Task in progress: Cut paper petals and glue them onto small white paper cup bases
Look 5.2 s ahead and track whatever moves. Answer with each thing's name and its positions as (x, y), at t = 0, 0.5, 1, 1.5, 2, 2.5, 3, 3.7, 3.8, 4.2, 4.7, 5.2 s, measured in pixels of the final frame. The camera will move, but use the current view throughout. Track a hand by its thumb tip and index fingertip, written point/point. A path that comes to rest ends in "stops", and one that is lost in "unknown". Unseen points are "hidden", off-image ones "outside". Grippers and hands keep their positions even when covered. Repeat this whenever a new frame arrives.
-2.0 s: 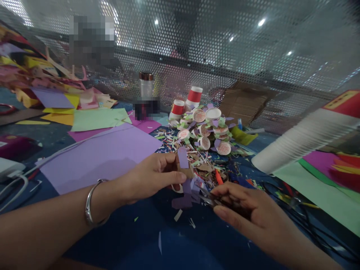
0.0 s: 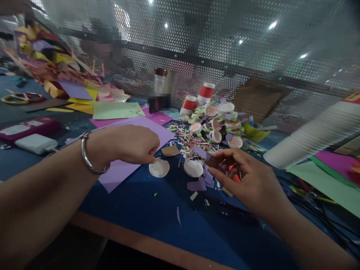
purple paper petal strip with cardboard center: (210, 160) (212, 159) (216, 156) (210, 158) (207, 159) (207, 154) (209, 154) (193, 129) (193, 129) (192, 130) (192, 132) (194, 136)
small white paper cup base: (159, 168) (179, 158) (193, 142) (198, 155) (201, 159) (205, 163) (205, 160) (191, 138) (192, 138) (191, 139) (190, 141) (191, 145)
small white paper cup base: (193, 168) (193, 168) (193, 168) (193, 168) (193, 168) (193, 168) (193, 168) (193, 168) (193, 168) (192, 166) (191, 164) (197, 160)
left hand: (153, 159)/(146, 160) (171, 149)/(167, 149) (193, 146)/(194, 132) (212, 173)/(212, 157) (217, 167)/(215, 167) (214, 157)/(214, 160) (224, 159)/(216, 163) (193, 131)/(192, 136) (192, 132)/(192, 137) (198, 133)/(190, 139) (197, 134)/(193, 141) (198, 138)/(199, 145)
right hand: (210, 168)/(213, 159) (214, 168)/(216, 157) (217, 165)/(221, 154) (210, 165)/(215, 155) (210, 168)/(212, 156) (218, 160)/(218, 153) (218, 161)/(219, 153) (209, 166)/(208, 160) (202, 173)/(200, 171) (199, 174)/(197, 179) (196, 167)/(197, 173) (207, 158)/(207, 157)

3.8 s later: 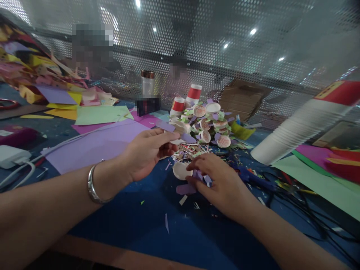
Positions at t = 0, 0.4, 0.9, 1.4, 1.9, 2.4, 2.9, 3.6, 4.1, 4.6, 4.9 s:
purple paper petal strip with cardboard center: (178, 131) (177, 133) (177, 134) (180, 138) (178, 138) (176, 136) (181, 154) (182, 165) (182, 162) (181, 165) (182, 165)
small white paper cup base: (177, 141) (176, 142) (177, 144) (178, 148) (178, 148) (176, 146) hidden hidden (188, 174) (188, 169) (188, 169)
small white paper cup base: (182, 171) (180, 169) (177, 168) (181, 163) (184, 163) (191, 160) (195, 160) (197, 164) (198, 168) stops
left hand: (178, 134)/(177, 140) (183, 135)/(176, 142) (182, 136)/(179, 143) (184, 140)/(185, 148) (183, 141)/(185, 147) (182, 140)/(180, 147) (195, 166)/(195, 166) (202, 180)/(205, 162) (192, 173)/(208, 159) (197, 185)/(207, 160) (197, 189)/(204, 161)
right hand: (191, 176)/(188, 173) (188, 177)/(186, 182) (184, 170)/(186, 176) (193, 160)/(194, 159) (189, 170)/(184, 149) (190, 169)/(193, 148) (196, 168)/(198, 148) (199, 172)/(197, 153) (202, 179)/(196, 155) stops

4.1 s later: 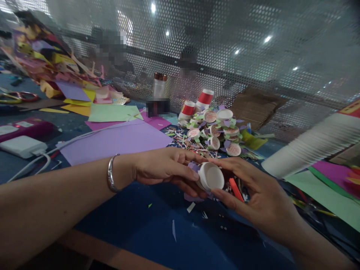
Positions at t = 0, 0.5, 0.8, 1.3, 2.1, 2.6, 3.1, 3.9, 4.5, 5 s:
purple paper petal strip with cardboard center: (194, 168) (193, 171) (193, 171) (194, 174) (193, 173) hidden hidden hidden hidden (221, 166)
small white paper cup base: (200, 181) (199, 176) (199, 176) (200, 179) (197, 172) (196, 169) (200, 167) (203, 167) (204, 172) (207, 173)
left hand: (205, 181)/(221, 167) (210, 194)/(220, 169) (210, 199)/(216, 169) (210, 202)/(212, 172) (218, 196)/(221, 180) (202, 189)/(206, 170) (208, 179)/(202, 170) (202, 181)/(191, 174) (216, 191)/(196, 181) (205, 189)/(200, 185)
right hand: (213, 188)/(208, 162) (213, 188)/(207, 160) (214, 187)/(208, 161) (207, 188)/(201, 160) (213, 192)/(204, 166) (210, 190)/(203, 165) (215, 181)/(206, 167) (210, 178)/(213, 157) (210, 178)/(210, 161) (213, 178)/(218, 156)

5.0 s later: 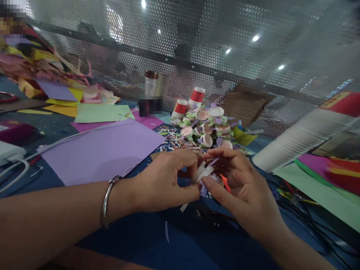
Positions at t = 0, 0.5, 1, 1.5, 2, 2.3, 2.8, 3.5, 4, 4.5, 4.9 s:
purple paper petal strip with cardboard center: (211, 164) (203, 170) (206, 168) (204, 167) (208, 169) (208, 171) (201, 174) (200, 180) (194, 185) (195, 191) (196, 197)
small white paper cup base: (199, 172) (193, 166) (194, 169) (191, 176) (193, 178) (189, 172) (187, 172) (188, 173) (185, 180) (189, 177) (191, 183)
small white paper cup base: (205, 174) (197, 173) (200, 175) (198, 181) (201, 185) (199, 180) (194, 180) (196, 180) (191, 188) (199, 179) (200, 183)
left hand: (197, 187)/(192, 184) (185, 178)/(191, 172) (188, 181)/(187, 177) (219, 216)/(197, 186) (220, 220)/(190, 176) (210, 203)/(205, 153) (199, 189)/(198, 162) (199, 195)/(200, 164) (203, 209)/(194, 175) (190, 187)/(192, 170) (180, 174)/(194, 176)
right hand: (205, 176)/(209, 154) (202, 175)/(204, 165) (208, 172)/(208, 164) (211, 174)/(204, 169) (215, 178)/(208, 171) (209, 180)/(206, 166) (199, 181)/(199, 166) (201, 186)/(203, 173) (196, 189)/(196, 176) (205, 185)/(203, 173) (203, 174)/(199, 170)

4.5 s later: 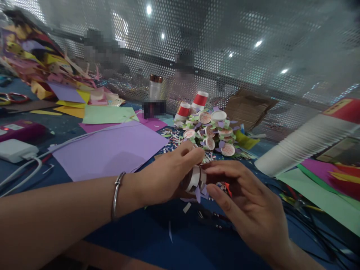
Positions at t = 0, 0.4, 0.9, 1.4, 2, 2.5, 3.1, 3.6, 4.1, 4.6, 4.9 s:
purple paper petal strip with cardboard center: (198, 192) (199, 198) (196, 199) (197, 177) (198, 152) (201, 154) (204, 160) (203, 163) (202, 165) hidden hidden
small white paper cup base: (192, 178) (195, 184) (191, 188) (196, 180) (200, 171) (203, 165) (200, 165) (198, 167) (198, 171) (196, 177) (195, 179)
small white paper cup base: (202, 180) (204, 184) (199, 186) (202, 178) (211, 168) (212, 163) (208, 166) (207, 168) (204, 171) (202, 173) (201, 179)
left hand: (193, 188)/(196, 171) (183, 175)/(197, 178) (188, 192)/(196, 178) (180, 174)/(198, 171) (200, 180)/(190, 141) (212, 173)/(219, 166) (211, 180)/(212, 171) (211, 184)/(213, 157) (215, 186)/(214, 178) (222, 181)/(208, 183) (223, 179)/(204, 187)
right hand: (209, 186)/(207, 175) (206, 176)/(203, 172) (200, 177)/(198, 179) (195, 186)/(200, 174) (209, 181)/(214, 168) (213, 183)/(211, 175) (215, 183)/(209, 180) (210, 183)/(211, 182) (209, 187)/(209, 191) (207, 185)/(203, 184) (206, 184)/(203, 183)

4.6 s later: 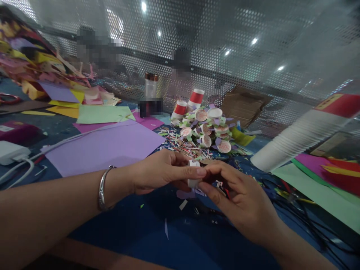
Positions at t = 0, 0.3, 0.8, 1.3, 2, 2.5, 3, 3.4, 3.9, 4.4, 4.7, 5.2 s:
purple paper petal strip with cardboard center: hidden hidden hidden hidden hidden hidden (194, 197) (193, 199) (188, 159) (193, 172) stops
small white paper cup base: (191, 174) (190, 176) (193, 186) (191, 192) (190, 191) (190, 187) (190, 183) (189, 185) (189, 175) (189, 166) hidden hidden
small white paper cup base: (197, 170) (196, 176) (200, 184) (197, 191) (197, 188) (198, 186) (198, 181) (196, 186) (194, 177) (191, 156) (188, 154) (187, 156)
left hand: (216, 177)/(203, 179) (217, 175)/(200, 184) (218, 177)/(204, 189) (218, 183)/(205, 195) (216, 181)/(201, 196) (213, 173)/(203, 189) (212, 167)/(203, 188) (212, 171)/(203, 187) (206, 177)/(196, 185) (198, 154)/(201, 159) (193, 149)/(196, 153) (201, 161)/(200, 160)
right hand: (202, 182)/(198, 180) (201, 181)/(198, 180) (201, 186)/(199, 186) (200, 192)/(199, 193) (197, 188)/(195, 191) (197, 190)/(197, 190) (198, 185)/(199, 187) (198, 184)/(198, 191) (206, 168)/(205, 171) (195, 172)/(197, 184) stops

